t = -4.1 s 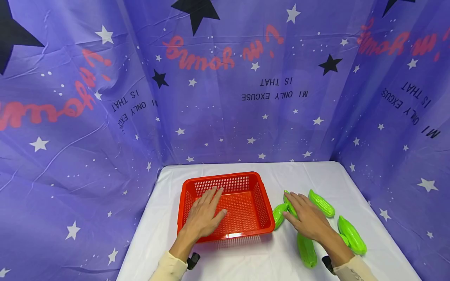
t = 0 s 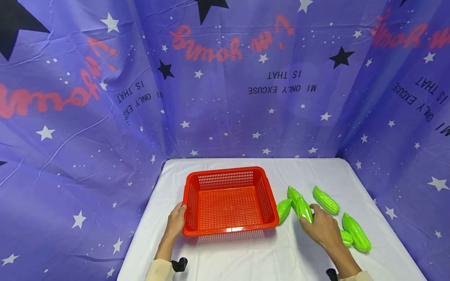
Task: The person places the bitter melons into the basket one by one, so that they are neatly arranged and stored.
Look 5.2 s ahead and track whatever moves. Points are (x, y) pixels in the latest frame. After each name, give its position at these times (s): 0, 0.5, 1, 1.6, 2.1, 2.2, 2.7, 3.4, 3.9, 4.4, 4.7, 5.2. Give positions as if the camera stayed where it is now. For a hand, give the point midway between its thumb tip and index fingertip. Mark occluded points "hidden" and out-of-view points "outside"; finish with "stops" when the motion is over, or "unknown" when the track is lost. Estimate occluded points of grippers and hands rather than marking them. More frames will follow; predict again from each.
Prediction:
green bitter melon: (304, 213) (284, 189) (249, 184) (214, 196) (203, 200) stops
right hand: (307, 213) (285, 188) (248, 182) (212, 198) (201, 201) (200, 201) (200, 202) (200, 201) (201, 201) (218, 186) (244, 181) (293, 196)

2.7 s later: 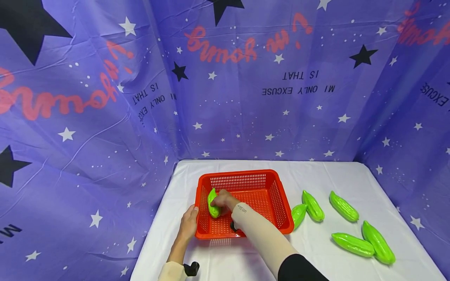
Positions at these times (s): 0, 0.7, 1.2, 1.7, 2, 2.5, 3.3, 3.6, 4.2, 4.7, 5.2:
green bitter melon: (354, 244) (354, 244) (354, 244) (354, 244) (354, 244) (354, 244) (352, 243) (353, 244) (354, 244) (353, 243) (338, 216)
right hand: (212, 205) (212, 204) (213, 203) (230, 189) (258, 184) (309, 202) (346, 241) (349, 243) (353, 241) (351, 241) (334, 216)

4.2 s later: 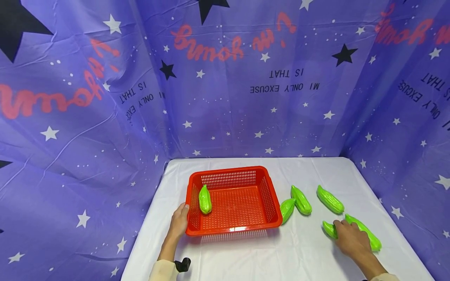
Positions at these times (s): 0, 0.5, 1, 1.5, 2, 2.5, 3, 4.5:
green bitter melon: (337, 233) (337, 233) (322, 207) (282, 182) (251, 181) (234, 190) (222, 197) (216, 200)
right hand: (338, 232) (337, 232) (320, 208) (279, 181) (248, 181) (229, 190) (218, 195) (213, 197)

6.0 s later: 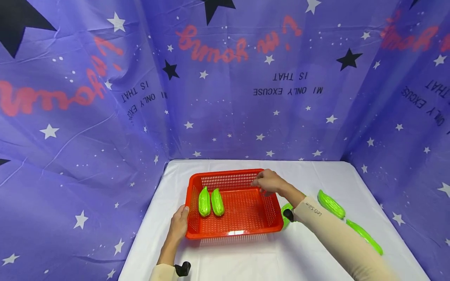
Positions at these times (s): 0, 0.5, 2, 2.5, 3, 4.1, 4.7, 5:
green bitter melon: (365, 237) hidden (364, 244) (364, 245) (358, 233) (260, 193) (235, 199) (235, 201)
right hand: (251, 184) (296, 190) (358, 238) (359, 238) (349, 221) (251, 187) (231, 198) (229, 198)

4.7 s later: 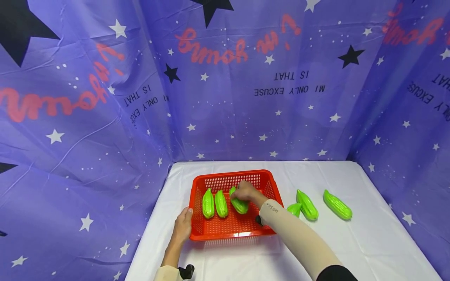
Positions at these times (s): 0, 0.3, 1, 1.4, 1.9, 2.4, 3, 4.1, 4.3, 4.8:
right hand: (234, 199) (233, 200) (230, 200) (226, 199) (226, 199) (227, 199) (229, 198) (291, 182) (318, 185) (343, 207)

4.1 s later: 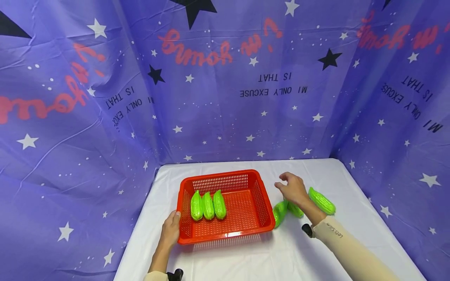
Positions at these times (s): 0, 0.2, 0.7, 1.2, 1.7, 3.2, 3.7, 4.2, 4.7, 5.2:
green bitter melon: (322, 201) (322, 201) (321, 200) (321, 200) (320, 195) (249, 178) (234, 194) (230, 200) stops
right hand: (278, 181) (303, 183) (327, 202) (326, 210) (326, 205) (249, 185) (233, 203) (229, 206) (229, 205) (227, 208)

